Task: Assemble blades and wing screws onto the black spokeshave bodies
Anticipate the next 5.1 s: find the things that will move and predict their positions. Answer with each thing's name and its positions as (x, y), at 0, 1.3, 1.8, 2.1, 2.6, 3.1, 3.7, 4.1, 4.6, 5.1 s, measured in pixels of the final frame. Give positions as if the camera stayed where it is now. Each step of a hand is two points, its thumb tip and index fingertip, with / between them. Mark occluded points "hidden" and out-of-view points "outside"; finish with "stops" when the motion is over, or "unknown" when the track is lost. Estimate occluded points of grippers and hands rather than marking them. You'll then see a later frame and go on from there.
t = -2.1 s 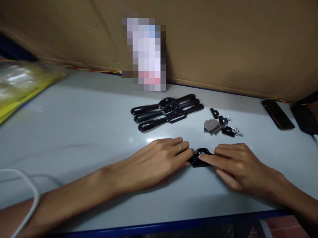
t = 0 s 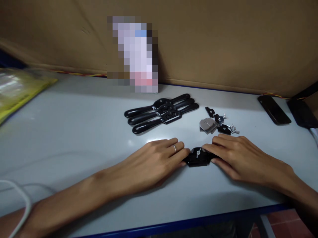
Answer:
left hand: (184, 160)/(184, 157) (183, 160)/(194, 149) (185, 161)/(194, 148) (184, 161)/(194, 148) (185, 160)/(194, 148) (183, 161)/(184, 157) (180, 158)/(182, 161) stops

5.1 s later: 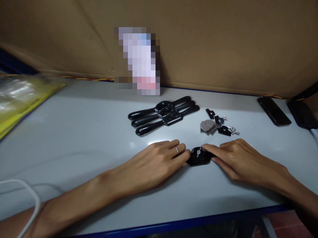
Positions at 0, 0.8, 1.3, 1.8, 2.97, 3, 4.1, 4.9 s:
left hand: (183, 159)/(183, 161) (184, 160)/(181, 163) (185, 160)/(193, 149) (185, 161)/(193, 150) (186, 160)/(186, 158) (186, 161)/(186, 158) (179, 158)/(183, 163) (187, 161)/(187, 157)
right hand: (220, 157)/(204, 150) (213, 153)/(199, 149) (218, 159)/(202, 151) (218, 158)/(201, 150) (205, 154)/(200, 151) (204, 155)/(200, 152) (197, 155)/(206, 160) (202, 153)/(203, 150)

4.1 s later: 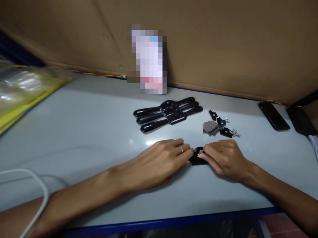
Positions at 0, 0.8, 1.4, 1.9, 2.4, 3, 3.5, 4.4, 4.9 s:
black spokeshave body: (199, 157) (200, 156) (203, 161) (204, 160) (202, 162) (238, 114) (247, 115) stops
black spokeshave body: (176, 118) (176, 118) (176, 118) (176, 118) (176, 118) (176, 118) (177, 117) (177, 120) (200, 163)
silver wing screw: (200, 153) (202, 152) (204, 154) (205, 157) (205, 157) (240, 112) hidden hidden hidden
left hand: (182, 157)/(185, 162) (189, 159)/(189, 156) (188, 160)/(199, 151) (183, 146)/(176, 159) (175, 150)/(176, 155) (170, 113)/(167, 124) (171, 125)/(180, 116) (162, 131)/(176, 109) (172, 163)/(207, 152)
right hand: (200, 154)/(208, 160) (205, 152)/(205, 150) (200, 168)/(200, 153) (198, 169)/(202, 154) (201, 169)/(202, 155) (231, 117)/(236, 109) (240, 113)/(247, 116) (244, 109)/(246, 106) (242, 110)/(240, 111)

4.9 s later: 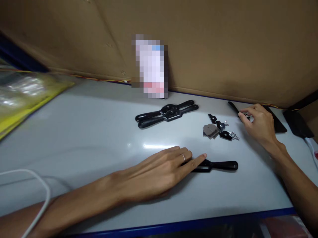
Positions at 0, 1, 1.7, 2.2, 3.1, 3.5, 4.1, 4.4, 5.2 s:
black cap plate: (226, 136) (206, 158) (204, 164) stops
grey steel blade: (210, 130) (210, 130) (210, 130) (210, 130) (214, 143) (211, 148) (210, 147) (211, 149) (207, 154)
left hand: (173, 167)/(207, 154) (190, 165)/(197, 157) (188, 163)/(196, 158) (190, 164)/(194, 160) (190, 165)/(195, 161) (189, 164)/(195, 160) (187, 164)/(194, 160) (187, 163)/(194, 159) (190, 164)/(195, 160)
right hand: (240, 113)/(238, 114) (208, 153)/(212, 160) (204, 157)/(211, 162) (226, 123)/(223, 120) (214, 139)/(215, 137) (211, 145)/(213, 143) (212, 143)/(209, 140) (212, 144)/(210, 142) (208, 150)/(208, 150)

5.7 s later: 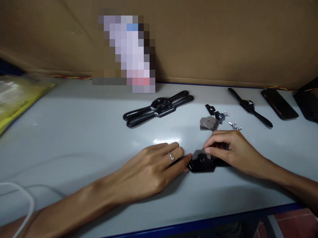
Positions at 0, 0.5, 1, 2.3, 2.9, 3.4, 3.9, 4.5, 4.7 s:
silver wing screw: (232, 125) (232, 125) (232, 125) (232, 125) (228, 122) (204, 156) (198, 156) (193, 156) (197, 158)
left hand: (185, 163)/(191, 158) (186, 163)/(191, 158) (185, 164)/(191, 159) (186, 164)/(191, 155) (180, 163)/(200, 159) (182, 164)/(199, 156) (185, 163)/(193, 158) (185, 162)/(198, 152) (186, 163)/(199, 150)
right hand: (205, 150)/(204, 155) (205, 151)/(207, 159) (206, 151)/(208, 158) (236, 119)/(238, 121) (233, 123)/(228, 122) (205, 154)/(205, 157) (203, 155)/(201, 159) stops

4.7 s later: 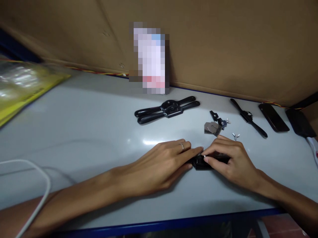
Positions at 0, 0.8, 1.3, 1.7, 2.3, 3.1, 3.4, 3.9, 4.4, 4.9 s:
black spokeshave body: (203, 163) (203, 162) (203, 162) (203, 162) (203, 162) (203, 162) (203, 162) (203, 161) (203, 160) (201, 155)
black cap plate: (202, 163) (202, 162) (203, 162) (202, 163) (200, 163) (200, 162) (200, 162) (202, 161) (203, 159) (201, 154)
left hand: (191, 162)/(203, 152) (192, 162)/(196, 160) (189, 162)/(190, 163) (189, 162)/(189, 164) (189, 162)/(189, 164) (189, 162)/(189, 164) (189, 162)/(188, 164) (189, 162)/(189, 164) (186, 160)/(188, 162) (188, 156)/(197, 148)
right hand: (206, 156)/(203, 160) (208, 155)/(211, 163) (210, 150)/(212, 160) (208, 155)/(199, 158) (210, 162)/(205, 164) (208, 161)/(206, 163) (209, 162)/(208, 167) (210, 158)/(208, 162) (220, 146)/(218, 150) (216, 159)/(204, 148)

